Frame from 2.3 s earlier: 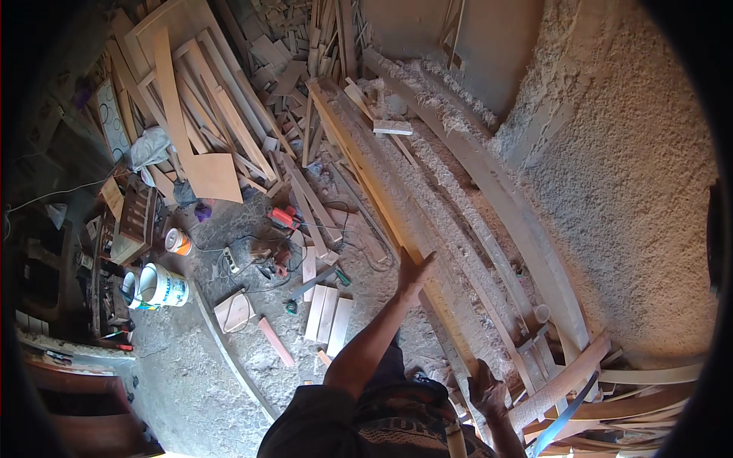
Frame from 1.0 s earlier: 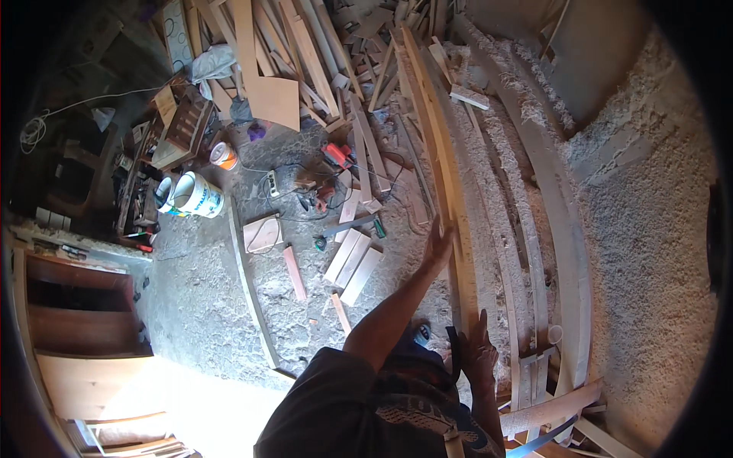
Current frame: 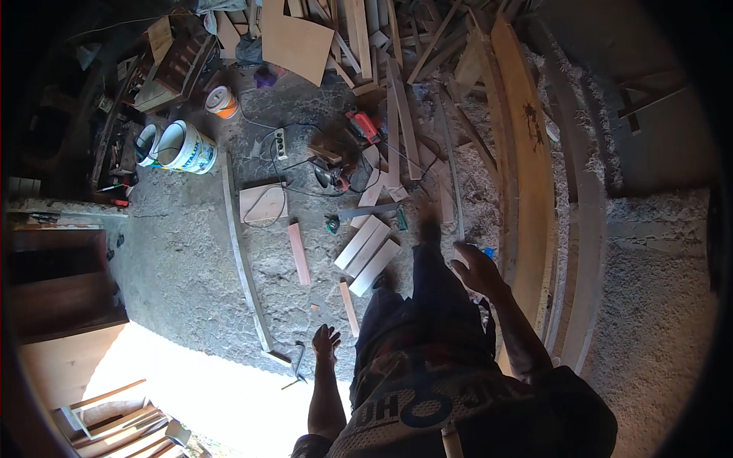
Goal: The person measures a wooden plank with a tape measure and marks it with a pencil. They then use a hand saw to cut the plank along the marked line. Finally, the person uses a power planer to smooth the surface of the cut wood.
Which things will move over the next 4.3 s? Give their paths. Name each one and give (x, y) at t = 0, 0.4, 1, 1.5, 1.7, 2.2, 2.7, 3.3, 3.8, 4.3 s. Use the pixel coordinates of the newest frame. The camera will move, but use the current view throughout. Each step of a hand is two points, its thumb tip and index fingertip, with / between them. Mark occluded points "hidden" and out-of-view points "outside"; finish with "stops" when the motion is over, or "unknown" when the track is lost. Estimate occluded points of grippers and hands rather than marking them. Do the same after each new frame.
red electric power planer: (363, 126) (363, 126) (360, 122) (361, 120) (383, 119) (461, 171) (589, 289) (582, 321) (582, 330) (593, 269)
left hand: (323, 325)/(324, 324) (363, 342)/(361, 347) (379, 277)/(366, 283) (370, 269)/(354, 271) (360, 267)/(345, 262) (407, 280)/(413, 256) (436, 278)/(434, 272) (458, 308)/(453, 303) (473, 317)/(479, 309) (463, 298)/(467, 290)
right hand: (453, 264)/(456, 245) (415, 191)/(416, 187) (375, 139)/(378, 134) (369, 128)/(369, 118) (388, 129)/(390, 127) (443, 192)/(444, 187) (562, 290)/(553, 281) (570, 302)/(553, 295) (569, 314)/(550, 312) (575, 260)/(558, 266)

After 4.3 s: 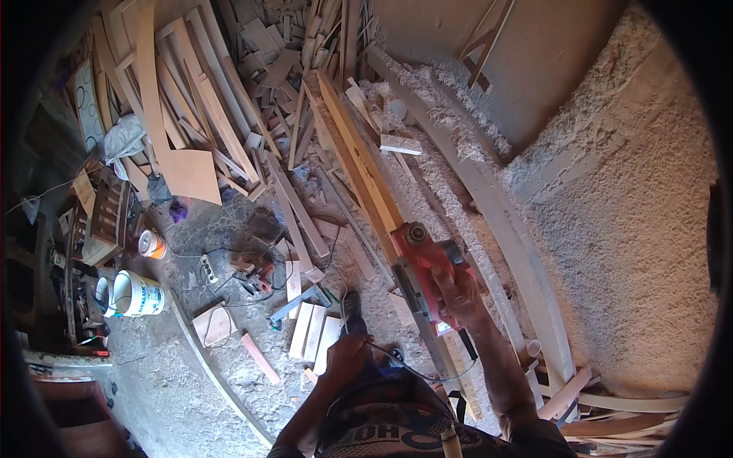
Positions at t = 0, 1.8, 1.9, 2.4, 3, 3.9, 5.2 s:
red electric power planer: (431, 275) (333, 116) (348, 144) (466, 358) (347, 112) (509, 332) (522, 395)
left hand: (366, 347)/(369, 339) (319, 274)/(318, 269) (327, 289)/(328, 283) (396, 368)/(395, 366) (348, 289)/(348, 282) (362, 341)/(365, 333) (385, 384)/(382, 381)
right hand: (435, 268)/(432, 279) (344, 101)/(351, 120) (366, 131)/(373, 153) (469, 365)/(465, 355) (358, 126)/(363, 145) (439, 273)/(435, 278) (457, 327)/(450, 320)

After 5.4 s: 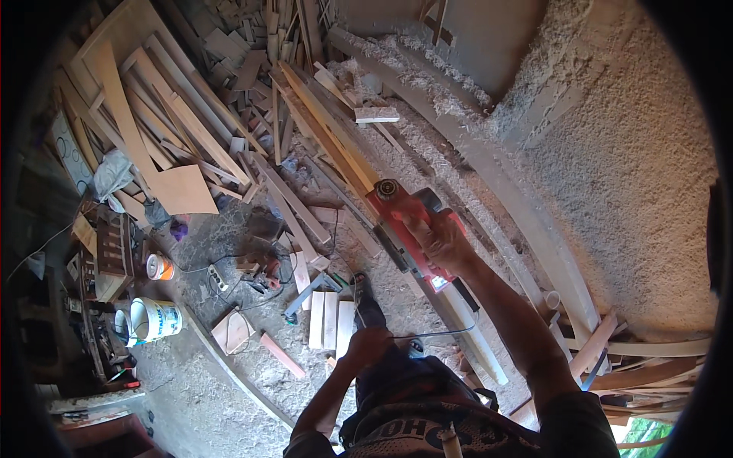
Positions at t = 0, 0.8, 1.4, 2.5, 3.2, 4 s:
long yellowish wooden plank: (366, 177) (333, 124) (316, 106) (440, 260) (428, 249) (419, 224)
red electric power planer: (412, 231) (306, 84) (281, 59) (551, 368) (537, 383) (545, 391)
left hand: (392, 342)/(388, 339) (380, 165)/(351, 160) (378, 183)/(349, 171) (466, 386)/(449, 354) (536, 384)/(501, 363) (553, 383)/(511, 350)
right hand: (408, 218)/(406, 223) (287, 66)/(295, 83) (263, 39)/(268, 51) (570, 366)/(553, 370) (549, 383)/(541, 375) (557, 399)/(543, 391)

